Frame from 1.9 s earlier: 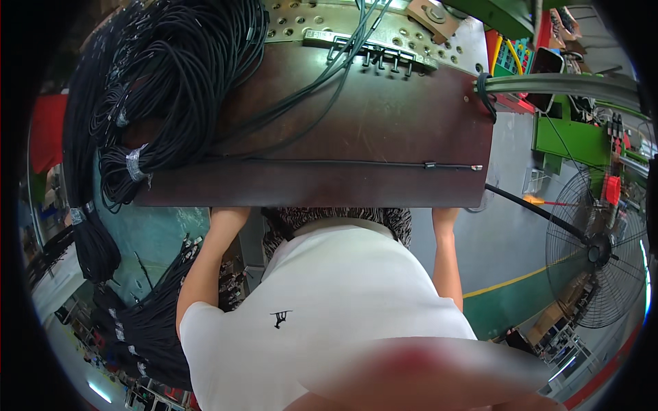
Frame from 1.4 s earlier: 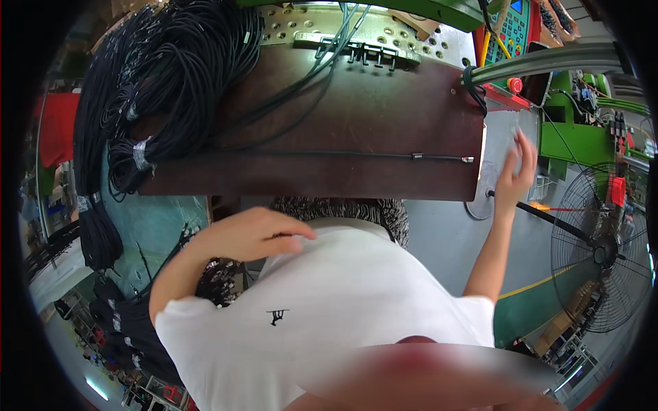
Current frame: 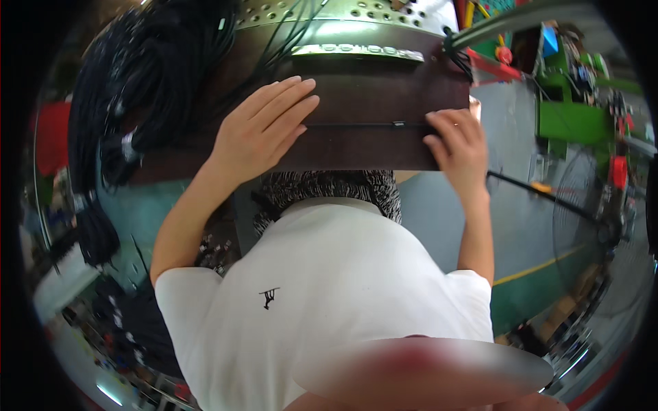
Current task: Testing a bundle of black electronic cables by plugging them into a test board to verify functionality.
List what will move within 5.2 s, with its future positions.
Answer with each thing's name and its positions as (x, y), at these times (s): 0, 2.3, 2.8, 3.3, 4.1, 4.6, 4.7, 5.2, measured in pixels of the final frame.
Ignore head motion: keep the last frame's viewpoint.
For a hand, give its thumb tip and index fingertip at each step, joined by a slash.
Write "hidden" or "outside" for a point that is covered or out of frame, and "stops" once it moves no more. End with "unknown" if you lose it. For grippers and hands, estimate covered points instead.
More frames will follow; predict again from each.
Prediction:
large taped bundle of black cables: hidden hidden hidden (106, 382) (348, 125) (292, 139) (298, 133) (258, 134)

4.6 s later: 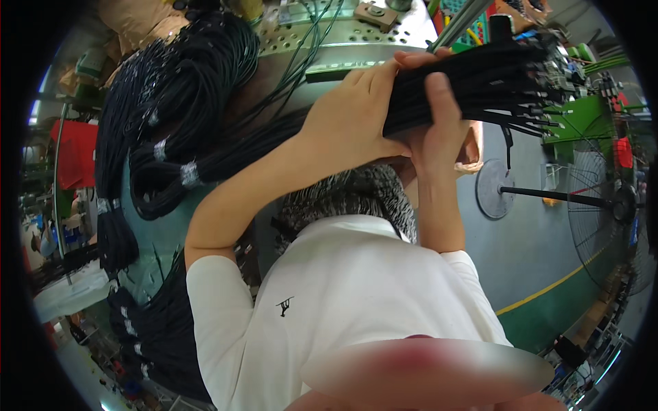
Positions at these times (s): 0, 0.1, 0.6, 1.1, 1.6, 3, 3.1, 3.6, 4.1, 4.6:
large taped bundle of black cables: (298, 128) (303, 125) (271, 133) (256, 149) (269, 117) (291, 133) (289, 126) (286, 128) (310, 125) (297, 131)
left hand: (404, 144)/(404, 61) (403, 121)/(401, 67) (369, 65)/(355, 44) (405, 102)/(393, 74) (371, 81)/(366, 59) (192, 172)/(192, 148) (187, 155)/(186, 131) (196, 161)/(194, 132) (299, 132)/(313, 100) (293, 118)/(308, 93)
right hand: (431, 76)/(437, 48) (408, 73)/(413, 47) outside unknown

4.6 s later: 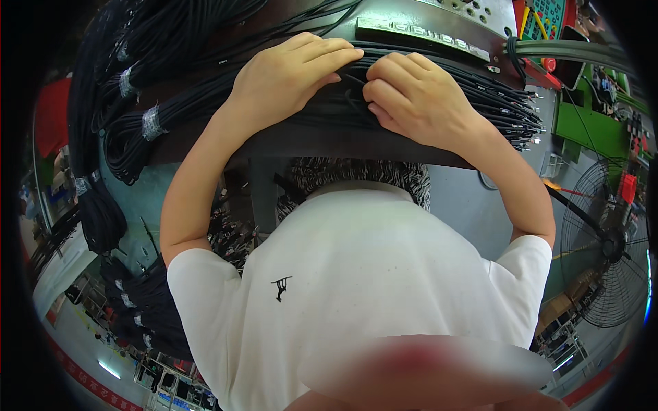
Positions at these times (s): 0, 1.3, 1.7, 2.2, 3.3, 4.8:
large taped bundle of black cables: (334, 98) (334, 98) (334, 98) (381, 90) (331, 81) (341, 93)
slotted metal fixture bar: (424, 36) (424, 36) (424, 36) (424, 36) (424, 36) (405, 8)
left hand: (330, 78)/(358, 50) (335, 76)/(367, 50) (340, 122)/(354, 101) (300, 100)/(298, 90) (203, 71)/(194, 72) (352, 42)/(342, 41)
right hand: (370, 101)/(377, 95) (472, 159)/(509, 150) (460, 134)/(472, 101) (432, 140)/(452, 96) (448, 128)/(478, 77) (435, 16)/(433, 1)

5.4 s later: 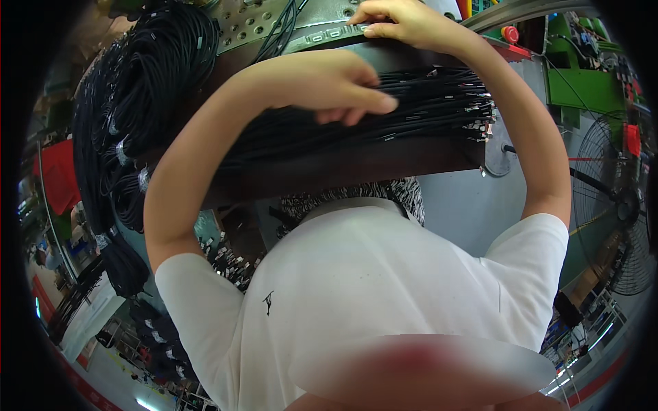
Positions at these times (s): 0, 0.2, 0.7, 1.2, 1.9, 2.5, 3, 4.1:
slotted metal fixture bar: (334, 34) (333, 36) (332, 74) (315, 81) (331, 75) stops
small bunch of black cables: (386, 90) (439, 93) (331, 121) (301, 136) (291, 149) (308, 162) (310, 161) (339, 164)
left hand: (389, 108)/(355, 115) (450, 91)/(437, 111) (344, 119)/(370, 126) (299, 102)/(332, 120) (292, 101)/(333, 119) (317, 141)/(352, 169) (320, 137)/(353, 169) (367, 122)/(372, 177)
right hand: (364, 32)/(358, 23) (365, 34)/(356, 24) (385, 49)/(394, 33) (337, 93)/(325, 83) (339, 91)/(324, 78) (351, 85)/(337, 75) (350, 87)/(336, 78) (390, 61)/(378, 50)

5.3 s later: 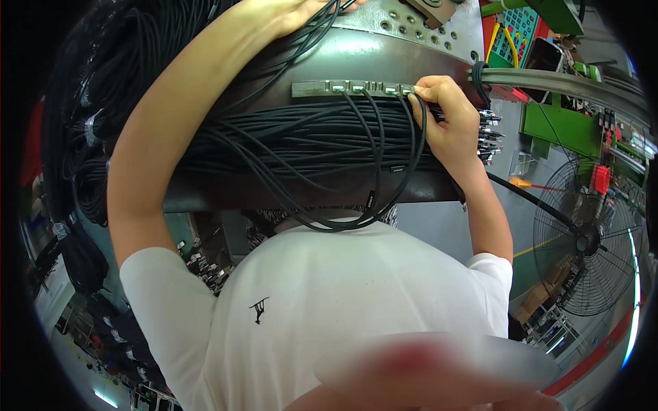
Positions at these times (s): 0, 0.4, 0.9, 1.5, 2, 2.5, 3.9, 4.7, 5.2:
slotted metal fixture bar: (362, 89) (362, 89) (362, 89) (362, 89) hidden hidden outside outside outside
slotted metal fixture bar: hidden hidden (398, 4) (329, 28) stops
small bunch of black cables: (298, 43) (309, 34) (345, 52) hidden hidden hidden hidden hidden hidden
small bunch of black cables: (386, 175) (381, 175) (381, 175) (381, 175) (362, 82) (350, 72) (353, 79) (341, 74) (341, 74)
left hand: outside outside (382, 3)/(397, 37) unknown
right hand: (416, 101)/(424, 94) (424, 26)/(426, 20) outside (353, 43)/(357, 14) outside outside outside (427, 197)/(434, 180) (415, 178)/(417, 169)

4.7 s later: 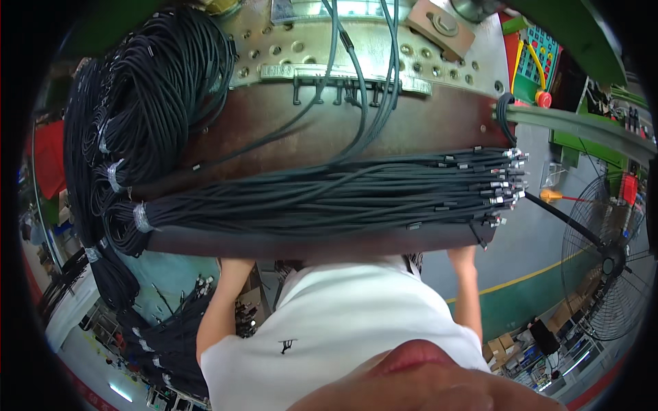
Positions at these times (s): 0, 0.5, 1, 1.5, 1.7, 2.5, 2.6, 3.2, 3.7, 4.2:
slotted metal fixture bar: (347, 76) (347, 76) (347, 76) (347, 76) (347, 76) (365, 86) (393, 94) (396, 163) (380, 143) (372, 141)
small bunch of black cables: hidden hidden hidden hidden hidden (462, 187) (479, 206) (403, 223) (365, 199) (351, 190)
black comb-shaped plastic runner: (344, 90) (344, 90) (344, 90) (321, 88) (443, 138) hidden hidden hidden hidden hidden
left hand: (253, 237)/(251, 232) (253, 225)/(252, 217) (292, 271)/(291, 249) (331, 231)/(324, 150) (262, 201)/(260, 168) (466, 201)/(443, 201) (480, 216)/(456, 219) (414, 236)/(420, 237) (378, 194)/(397, 208) (355, 193)/(382, 169)
right hand: (453, 227)/(461, 210) (441, 209)/(443, 200) (496, 202)/(497, 192) (395, 103)/(384, 81) (489, 130)/(484, 117) (392, 80)/(388, 67) (412, 93)/(402, 79) (476, 131)/(431, 109) (410, 155)/(406, 134) (397, 147)/(390, 141)

